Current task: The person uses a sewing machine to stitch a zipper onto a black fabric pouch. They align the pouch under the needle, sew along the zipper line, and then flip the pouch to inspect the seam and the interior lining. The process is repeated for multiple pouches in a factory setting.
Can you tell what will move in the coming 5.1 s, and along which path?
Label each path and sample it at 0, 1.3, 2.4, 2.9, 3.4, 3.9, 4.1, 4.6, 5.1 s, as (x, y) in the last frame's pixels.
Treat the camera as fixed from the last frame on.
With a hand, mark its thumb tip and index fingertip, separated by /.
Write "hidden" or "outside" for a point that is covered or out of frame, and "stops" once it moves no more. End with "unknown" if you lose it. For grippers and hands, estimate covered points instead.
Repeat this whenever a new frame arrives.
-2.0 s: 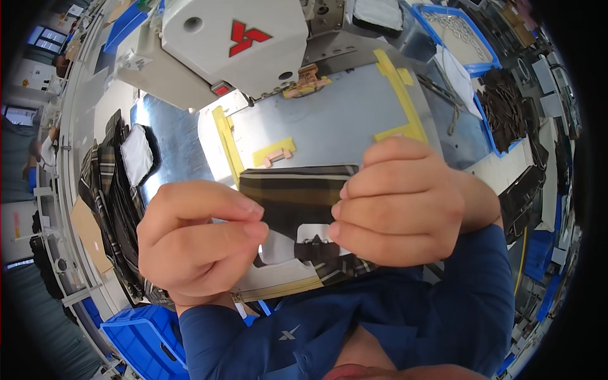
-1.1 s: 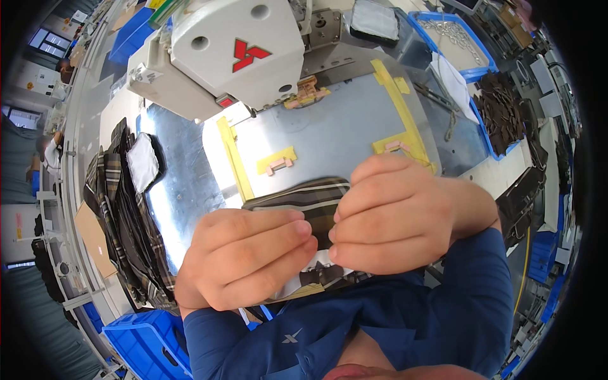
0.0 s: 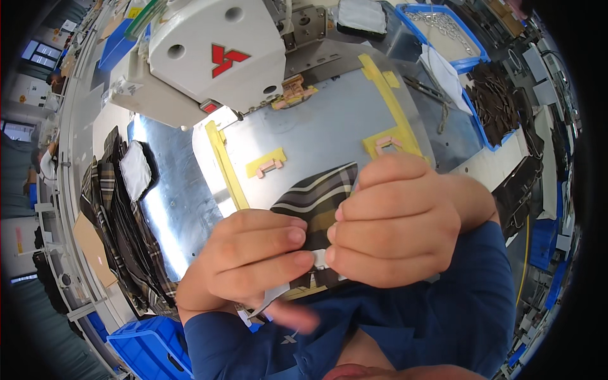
black zippered pouch panel with plaid end: (318, 204) (331, 181) (334, 184) (333, 176) (334, 178) (330, 177) (331, 181) (332, 181) (334, 176)
small dark fabric tab: hidden hidden hidden hidden hidden hidden hidden (474, 75) (346, 102)
left hand: (313, 274)/(314, 258) (305, 166)/(275, 122) (327, 184)/(303, 120) (326, 181)/(301, 121) (328, 186)/(303, 121) (316, 179)/(298, 122) (315, 178)/(298, 122) (315, 176)/(301, 120) (327, 180)/(317, 138)
right hand: (345, 249)/(339, 251) (309, 112)/(322, 105) (317, 145)/(311, 125) (317, 143)/(311, 124) (321, 147)/(315, 128) (372, 110)/(369, 89) (461, 82)/(461, 77) (474, 81)/(478, 74) (353, 90)/(351, 86)

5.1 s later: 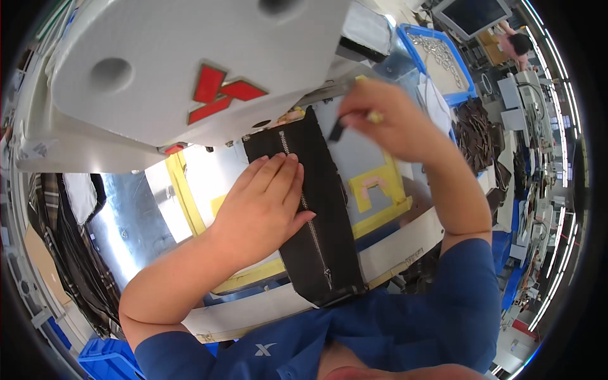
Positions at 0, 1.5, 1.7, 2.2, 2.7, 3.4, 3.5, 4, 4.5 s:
black zippered pouch panel with plaid end: (313, 214) (314, 213) (314, 214) (312, 213) (301, 220) (289, 224) (292, 223) (292, 222) (304, 219)
small dark fabric tab: (336, 130) (274, 139) (276, 137) (278, 136) (263, 131) hidden hidden hidden hidden
left hand: (304, 217)/(298, 169) (294, 197)/(282, 154) (293, 197)/(282, 152) (291, 204)/(277, 151) (292, 203)/(265, 144) (291, 209)/(253, 151) (292, 209)/(255, 149) (289, 209)/(255, 152) (292, 212)/(267, 148)
right hand: (348, 118)/(345, 113) (296, 154)/(288, 143) (296, 156)/(289, 144) (306, 161)/(293, 149) (305, 147)/(284, 146) (290, 151)/(270, 148) (293, 150)/(274, 145) (293, 157)/(272, 145) (300, 156)/(283, 148)

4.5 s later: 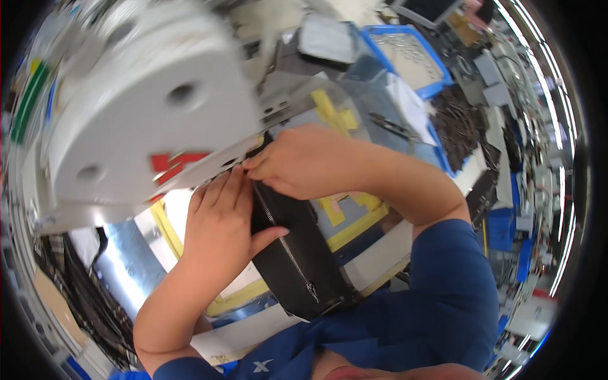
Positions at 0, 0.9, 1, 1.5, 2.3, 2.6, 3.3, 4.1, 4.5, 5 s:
black zippered pouch panel with plaid end: (290, 237) (290, 229) (293, 229) (299, 236) (300, 232) (300, 231) (302, 233) (296, 230) (278, 239) (281, 241)
small dark fabric tab: hidden hidden hidden (262, 173) (252, 168) (257, 163) (255, 164) (252, 164) hidden hidden
metal D-ring: hidden hidden hidden (267, 177) (255, 173) (265, 169) hidden hidden hidden hidden
left hand: (278, 233)/(244, 177) (273, 223)/(253, 177) (278, 221)/(259, 178) (281, 225)/(269, 185) (283, 226)/(264, 178) (282, 226)/(264, 176) (282, 224)/(261, 174) (274, 221)/(254, 175) (255, 212)/(232, 178) (259, 215)/(239, 178)
right hand: (276, 179)/(260, 173) (373, 47)/(373, 44) (384, 49)/(383, 45) (274, 164)/(268, 163) (276, 172)/(269, 165) (276, 158)/(260, 152) (292, 172)/(268, 157) (278, 172)/(267, 161) (259, 179)/(251, 169) (266, 183)/(259, 172)

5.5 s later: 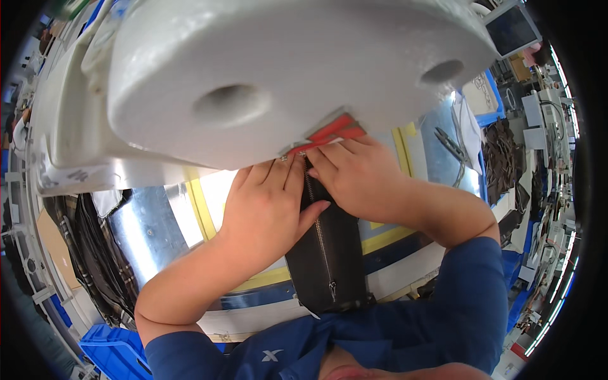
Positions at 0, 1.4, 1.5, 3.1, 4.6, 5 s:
black zippered pouch panel with plaid end: (323, 233) (328, 249) (327, 249) (323, 241) stops
white-lined pouch end piece: (107, 201) (107, 201) (107, 201) (312, 268) (346, 238) (343, 238)
left hand: (317, 205)/(299, 156) (330, 233)/(293, 153) (329, 234)/(293, 153) (306, 277)/(288, 272) (296, 205)/(296, 195) (295, 205)/(296, 199)
right hand: (326, 179)/(314, 148) (313, 214)/(312, 145) (312, 214)/(312, 145) (301, 233)/(289, 176) (324, 206)/(328, 200) (322, 205)/(316, 194)

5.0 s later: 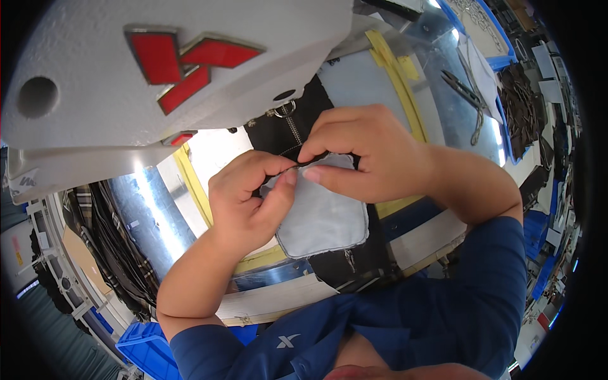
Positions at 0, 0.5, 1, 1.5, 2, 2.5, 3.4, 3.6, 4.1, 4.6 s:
white-lined pouch end piece: (321, 207) (321, 214) (320, 210) (302, 154) (301, 143) (298, 144) (303, 142) stops
left hand: (290, 174)/(289, 167) (289, 175)/(289, 171) (290, 167)/(284, 163) (251, 118)/(240, 115) (243, 127)/(240, 108) (247, 121)/(238, 104) (247, 122)/(240, 105) (247, 125)/(242, 107) (231, 125)/(241, 106) (224, 156)/(224, 127)
right hand: (317, 170)/(309, 159) (318, 165)/(313, 161) (315, 158)/(315, 153) (289, 98)/(304, 91) (289, 94)/(303, 89) (296, 93)/(296, 87) (300, 89)/(311, 84) stops

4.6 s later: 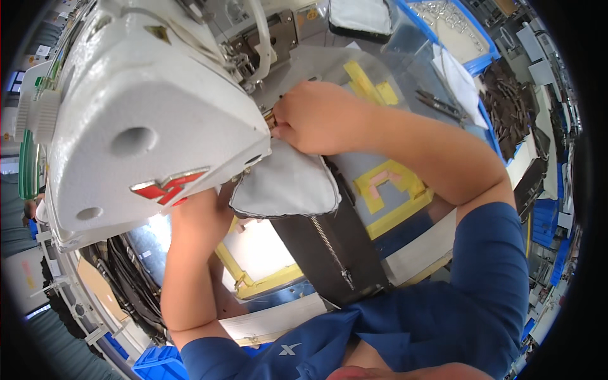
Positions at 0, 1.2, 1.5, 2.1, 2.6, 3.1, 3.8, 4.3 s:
black zippered pouch panel with plaid end: (323, 233) (333, 243) (330, 242) (330, 242) (330, 241) (338, 237) (354, 230) (286, 301)
white-lined pouch end piece: (287, 180) (291, 177) (287, 176) (287, 176) (288, 178) (299, 179) (318, 162) (153, 291)
left hand: (224, 194)/(221, 169) (298, 235)/(288, 201) (303, 234)/(295, 190) (301, 235)/(297, 187) (301, 238)/(304, 190) (313, 247)/(327, 203) (323, 216)/(325, 205) (108, 299)/(102, 300)
right hand: (283, 132)/(297, 126) (297, 132)/(290, 123) (295, 136)/(287, 126) (294, 134)/(290, 125) (295, 127)/(285, 121) (297, 117)/(289, 113) (329, 127)/(336, 118) (360, 292)/(361, 272)

